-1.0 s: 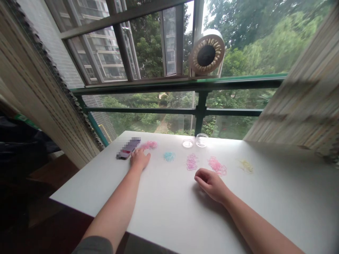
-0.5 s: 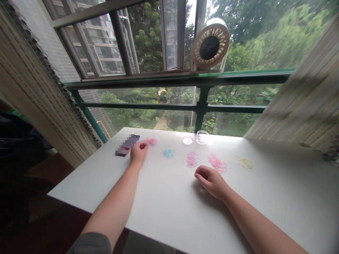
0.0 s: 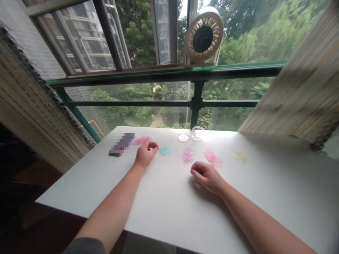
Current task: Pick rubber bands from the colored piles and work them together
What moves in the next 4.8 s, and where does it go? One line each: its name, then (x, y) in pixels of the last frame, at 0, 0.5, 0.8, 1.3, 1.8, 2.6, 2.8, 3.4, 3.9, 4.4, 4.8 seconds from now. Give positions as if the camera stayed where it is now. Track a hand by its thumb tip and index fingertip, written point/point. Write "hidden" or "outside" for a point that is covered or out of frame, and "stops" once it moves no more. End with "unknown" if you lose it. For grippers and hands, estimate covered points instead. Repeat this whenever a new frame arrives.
small purple rubber band: (158, 147) (189, 168) (189, 168) (189, 168) (194, 165) (194, 164) (193, 163) (190, 167) (193, 161) (190, 161) hidden
left hand: (158, 148)/(157, 146) (186, 169)/(184, 168) (185, 168)/(183, 168) (184, 168)/(182, 167) (182, 167)/(179, 160) (182, 166)/(183, 160) (183, 165)/(184, 160) (186, 168)/(187, 166) (179, 162)/(179, 157) (179, 159)/(179, 160) (179, 156)/(179, 157)
right hand: (193, 172)/(194, 175) (192, 172)/(193, 171) (193, 172)/(194, 173) (194, 172)/(194, 173) (197, 167)/(196, 168) (197, 166)/(196, 166) (196, 166)/(195, 167) (193, 170)/(193, 171) (196, 162)/(195, 164) (192, 160)/(192, 161) (194, 160)/(192, 161)

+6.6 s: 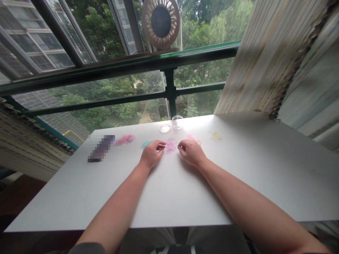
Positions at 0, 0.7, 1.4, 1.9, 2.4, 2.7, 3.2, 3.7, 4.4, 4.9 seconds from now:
small yellow rubber band: hidden hidden hidden hidden hidden (123, 148) (124, 149) (158, 148) (169, 157) (170, 157)
left hand: (162, 149)/(166, 145) (165, 151)/(168, 148) (153, 145)/(154, 143) (123, 152)/(122, 149) (124, 151)/(121, 148) (123, 150)/(124, 151) (125, 150)/(125, 151) (157, 149)/(158, 151) (168, 159)/(166, 162) (168, 160)/(167, 158)
right hand: (180, 148)/(179, 149) (178, 150)/(175, 149) (176, 151)/(170, 149) (175, 160)/(178, 163) (174, 164)/(176, 167) (174, 164)/(176, 167) (174, 164)/(175, 166) (174, 161)/(171, 157) (173, 161)/(171, 159) (173, 159)/(173, 160)

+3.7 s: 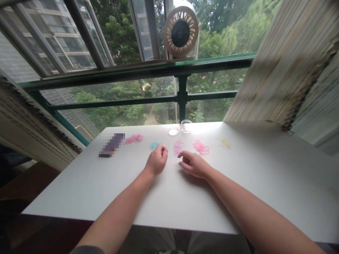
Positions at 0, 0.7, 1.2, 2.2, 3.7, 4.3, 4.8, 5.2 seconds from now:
small yellow rubber band: (167, 150) (177, 160) (178, 160) (177, 160) (177, 160) (178, 159) (184, 152) (230, 144)
left hand: (165, 151)/(166, 153) (176, 162)/(174, 164) (176, 163)/(175, 160) (175, 162)/(174, 163) (174, 161)/(172, 163) (176, 161)/(174, 162) (173, 159)/(172, 157) (169, 156)/(168, 156)
right hand: (182, 164)/(179, 160) (181, 164)/(179, 162) (181, 162)/(181, 163) (181, 162)/(180, 164) (184, 162)/(182, 163) (181, 159)/(182, 161) (185, 155)/(185, 155) (230, 143)/(229, 144)

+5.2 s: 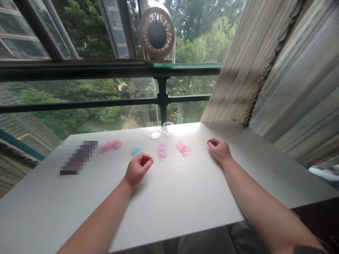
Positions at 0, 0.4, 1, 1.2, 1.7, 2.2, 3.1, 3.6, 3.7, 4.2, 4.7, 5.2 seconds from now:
small tangled rubber bands: hidden hidden hidden hidden hidden hidden hidden (102, 154) (103, 154) (134, 153) (167, 162) (167, 166)
left hand: (152, 161)/(151, 162) (152, 161)/(150, 160) (152, 160)/(150, 161) (153, 161)/(150, 161) (152, 160)/(150, 160) (127, 158)/(126, 157) (114, 155)/(104, 152) (102, 157)/(100, 155) (103, 156)/(102, 155) (135, 153)/(131, 152) (166, 164)/(164, 162) (165, 167)/(163, 166)
right hand: (207, 142)/(206, 143) (207, 142)/(205, 142) (208, 144)/(204, 143) (209, 144)/(205, 143) (213, 143)/(210, 136) (188, 153)/(195, 158) (185, 160)/(194, 163) (185, 159)/(195, 162) (186, 159)/(195, 163) (182, 163)/(188, 166) (170, 165)/(168, 161) (171, 168)/(170, 168)

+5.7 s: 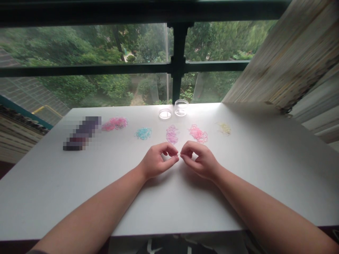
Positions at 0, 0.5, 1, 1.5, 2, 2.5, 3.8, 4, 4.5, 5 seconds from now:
small tangled rubber bands: (180, 156) (179, 156) (177, 158) (178, 157) (178, 157) (179, 157) (180, 164) (180, 164) (180, 161) (177, 156)
left hand: (178, 158)/(178, 156) (176, 157)/(175, 158) (174, 159)/(173, 159) (174, 159)/(175, 159) (175, 159)/(176, 159) (176, 157)/(178, 157) (176, 163)/(178, 163) (176, 164)/(177, 164) (174, 162)/(175, 162) (173, 157)/(172, 157)
right hand: (185, 157)/(184, 159) (185, 158)/(185, 159) (184, 160)/(184, 160) (184, 160)/(184, 160) (183, 159)/(182, 160) (184, 159)/(183, 160) (185, 165)/(187, 164) (184, 166)/(187, 165) (187, 164)/(189, 162) (183, 159)/(182, 158)

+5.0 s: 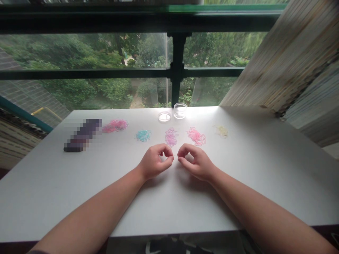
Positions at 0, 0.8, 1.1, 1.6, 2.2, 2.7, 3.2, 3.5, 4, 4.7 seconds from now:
left hand: (172, 158)/(171, 158) (174, 160)/(174, 160) (175, 160)/(174, 160) (174, 160)/(175, 161) (172, 166)/(172, 167) (171, 163)/(172, 163) (171, 160)/(171, 162) (171, 160)/(171, 161) stops
right hand: (181, 160)/(180, 160) (181, 161)/(179, 162) (182, 160)/(180, 160) (181, 162)/(180, 162) (180, 166)/(182, 167) (182, 162)/(180, 162) (183, 160)/(180, 160) (184, 160)/(181, 160) (199, 143)/(195, 143) (227, 132)/(222, 131)

